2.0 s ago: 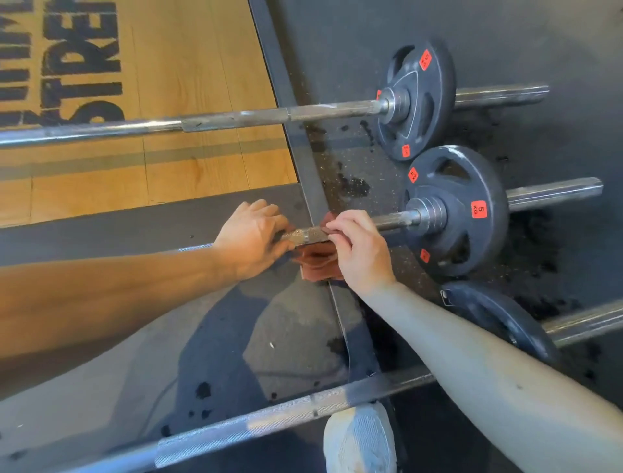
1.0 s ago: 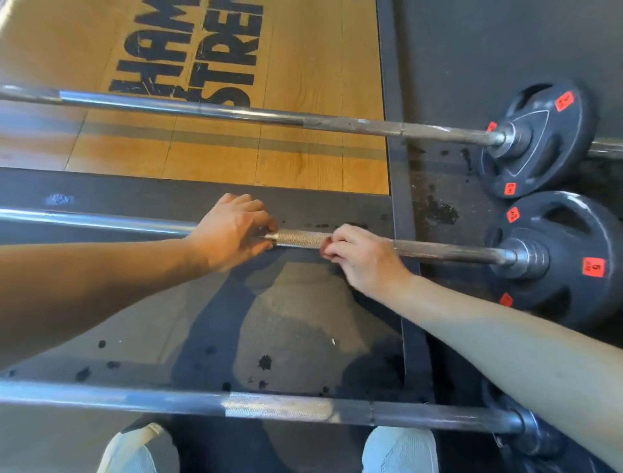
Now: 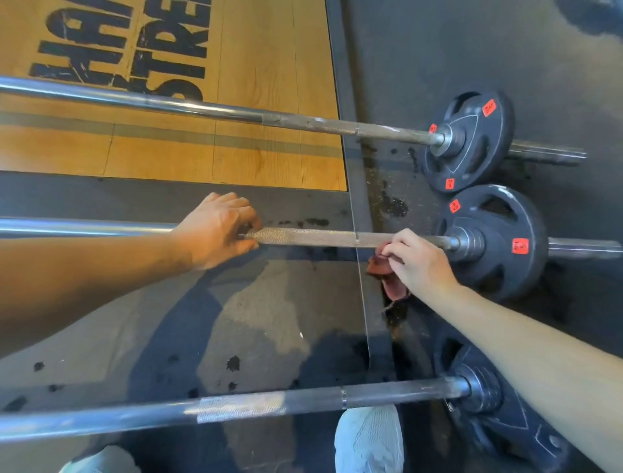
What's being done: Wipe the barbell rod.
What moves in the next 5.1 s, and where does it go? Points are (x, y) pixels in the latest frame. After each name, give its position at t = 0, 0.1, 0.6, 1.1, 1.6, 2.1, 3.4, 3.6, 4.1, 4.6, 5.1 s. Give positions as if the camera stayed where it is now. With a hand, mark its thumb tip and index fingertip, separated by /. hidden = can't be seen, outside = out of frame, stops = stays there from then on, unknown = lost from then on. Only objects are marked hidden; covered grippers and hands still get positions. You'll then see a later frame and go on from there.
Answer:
reddish-brown cloth: (386, 271) (374, 252) (409, 271) (427, 273) (376, 268) (276, 265) (364, 259) (410, 254) (399, 248) (414, 273) (418, 265)
steel barbell rod: (282, 237) (285, 236) (320, 238) (326, 238) (323, 238) (261, 236) (288, 238) (306, 238) (308, 238) (310, 240) (318, 240)
left hand: (255, 246)/(258, 229) (258, 245)/(261, 228) (290, 246)/(292, 232) (300, 245)/(295, 234) (298, 245)/(293, 234) (252, 244)/(250, 232) (267, 248)/(265, 228) (286, 254)/(280, 231) (291, 250)/(281, 232) (293, 250)/(281, 241) (296, 246)/(282, 236)
right hand: (391, 259)/(385, 255) (379, 259)/(375, 254) (415, 259)/(412, 257) (439, 250)/(432, 248) (400, 242)/(389, 236) (294, 237)/(284, 235) (374, 247)/(365, 234) (422, 240)/(412, 231) (379, 251)/(388, 235) (383, 252)/(383, 247) (439, 240)/(439, 230)

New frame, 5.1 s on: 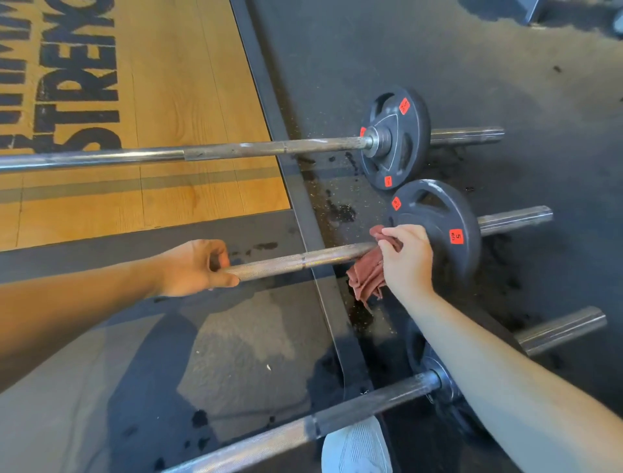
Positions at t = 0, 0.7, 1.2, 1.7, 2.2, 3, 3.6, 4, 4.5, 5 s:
reddish-brown cloth: (368, 270) (358, 244) (342, 249) (336, 255) (313, 261) (249, 258) (289, 287) (304, 280) (362, 267) (377, 260)
steel barbell rod: (263, 268) (283, 264) (280, 266) (272, 267) (214, 279) (190, 284) (229, 276) (257, 270) (284, 264) (282, 265)
left hand: (240, 281)/(225, 272) (257, 276)/(270, 263) (260, 274)/(270, 259) (253, 278)/(260, 262) (183, 293)/(189, 278) (166, 294)/(164, 282) (200, 290)/(205, 271) (232, 281)/(235, 269) (258, 278)/(259, 265) (264, 289)/(258, 267)
right hand: (382, 242)/(380, 232) (361, 256)/(357, 241) (357, 252)/(346, 245) (344, 257)/(339, 252) (324, 266)/(317, 260) (251, 258)/(243, 258) (287, 273)/(275, 253) (310, 256)/(301, 249) (369, 254)/(361, 243) (385, 255)/(375, 233)

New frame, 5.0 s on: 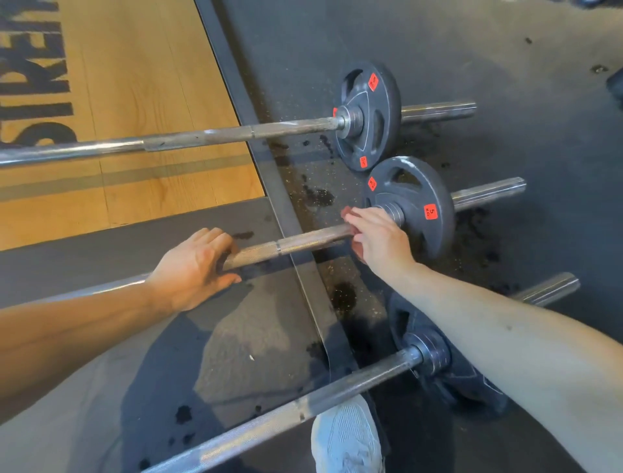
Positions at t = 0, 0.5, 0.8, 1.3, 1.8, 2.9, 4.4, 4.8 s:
reddish-brown cloth: (354, 241) (308, 268) (329, 267) (344, 250) (360, 246) (333, 249) (226, 288) (260, 279)
steel barbell rod: (256, 254) (257, 252) (259, 253) (262, 252) (265, 253) (249, 257) (154, 285) outside
left hand: (239, 279)/(231, 257) (242, 271)/(231, 254) (243, 275)/(230, 261) (246, 269)/(236, 253) (240, 266)/(244, 252) (216, 273)/(225, 258) (142, 286)/(141, 272) (181, 310)/(175, 286)
right hand: (362, 235)/(350, 214) (305, 249)/(301, 236) (304, 252)/(301, 247) (346, 244)/(343, 225) (364, 237)/(359, 218) (345, 251)/(339, 228) (236, 269)/(213, 257) (266, 265)/(244, 250)

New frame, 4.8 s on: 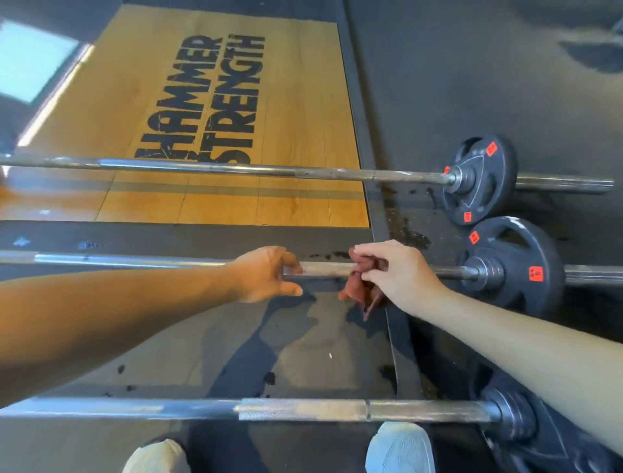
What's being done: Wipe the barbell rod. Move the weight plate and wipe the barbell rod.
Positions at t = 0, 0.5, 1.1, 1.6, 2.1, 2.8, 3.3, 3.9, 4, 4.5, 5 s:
reddish-brown cloth: (363, 283) (256, 348) (220, 348) (254, 273) (235, 271) (36, 263) (180, 271) (337, 266) (341, 261) (383, 319) (528, 391)
steel barbell rod: (219, 264) (219, 264) (219, 264) (161, 264) (195, 267) (148, 263) (159, 265) (276, 250) stops
left hand: (301, 288)/(298, 272) (231, 341)/(222, 353) (213, 340)/(212, 316) (231, 277)/(230, 281) (166, 266)/(169, 262) (24, 276)/(24, 256) (92, 268)/(93, 252) (252, 267)/(256, 248) (278, 264)/(281, 245) (362, 299)/(368, 282) (513, 304)/(487, 316)
right hand: (371, 273)/(357, 257) (290, 329)/(265, 288) (238, 349)/(232, 341) (272, 272)/(268, 252) (247, 281)/(240, 256) (43, 261)/(31, 233) (200, 278)/(188, 255) (349, 258)/(339, 251) (346, 253)/(341, 241) (395, 329)/(377, 287) (564, 327)/(514, 347)

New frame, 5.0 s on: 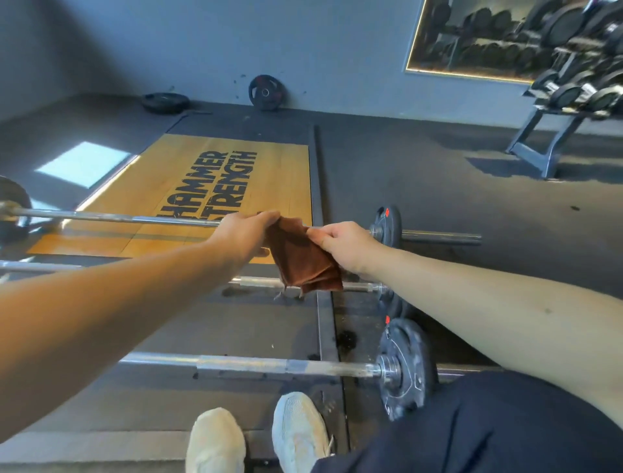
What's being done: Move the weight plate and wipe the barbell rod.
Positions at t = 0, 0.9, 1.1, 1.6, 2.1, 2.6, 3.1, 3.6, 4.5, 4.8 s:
reddish-brown cloth: (304, 257) (400, 337) (422, 341) (436, 316) (418, 302) (412, 282) (404, 272) (396, 256) (385, 279) (385, 281)
black 5 kg weight plate: (394, 297) (394, 297) (394, 297) (394, 297) (394, 297) (394, 297) (394, 297) (394, 297) (394, 297) (402, 287)
steel barbell rod: (243, 281) (243, 281) (243, 281) (243, 281) (243, 281) (243, 281) (243, 281) (243, 281) (272, 307) (271, 312)
left hand: (278, 212)/(283, 226) (403, 284)/(392, 299) (391, 322)/(406, 323) (417, 282)/(422, 292) (411, 272)/(391, 266) (394, 253)/(385, 248) (398, 268)/(392, 261) (388, 248)/(382, 242) (387, 293)/(383, 272) (389, 300)/(381, 270)
right hand: (306, 228)/(305, 247) (410, 330)/(404, 306) (430, 328)/(428, 306) (432, 309)/(436, 272) (424, 259)/(406, 271) (416, 253)/(419, 234) (405, 266)/(402, 262) (426, 256)/(415, 241) (439, 293)/(429, 266) (411, 264)/(414, 257)

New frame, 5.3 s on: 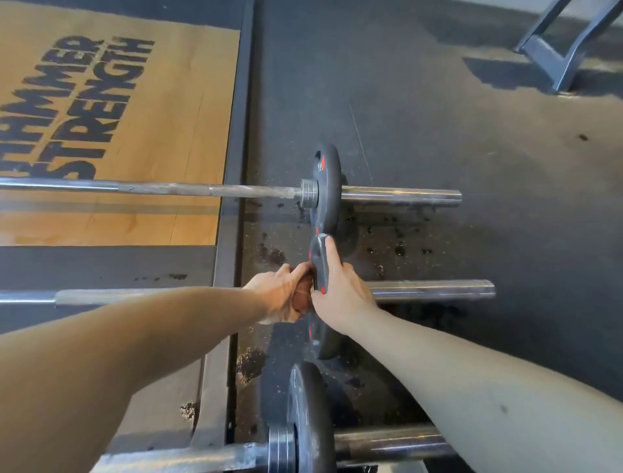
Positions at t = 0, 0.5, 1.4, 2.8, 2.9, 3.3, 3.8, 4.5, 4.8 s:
reddish-brown cloth: (303, 293) (300, 290) (302, 297) (322, 308) (320, 306) (313, 301) (312, 308) (310, 294) (305, 278)
black 5 kg weight plate: (325, 295) (327, 293) (433, 305) (442, 303) stops
steel barbell rod: (136, 295) (399, 291) (345, 302) (217, 307) (216, 306) (209, 309) (213, 306) (210, 304) (165, 304)
left hand: (307, 309)/(313, 262) (299, 313)/(305, 275) (307, 326)/(303, 280) (317, 329)/(326, 286) (316, 327)/(320, 281) (317, 322)/(309, 282) (300, 335)/(314, 289) (315, 310)/(307, 280) (313, 273)/(302, 280)
right hand: (312, 288)/(331, 232) (330, 282)/(344, 232) (420, 287)/(441, 239) (372, 325)/(370, 308) (371, 322)/(369, 307) (368, 314)/(369, 301) (370, 322)/(366, 292) (368, 320)/(362, 304) (369, 320)/(363, 304)

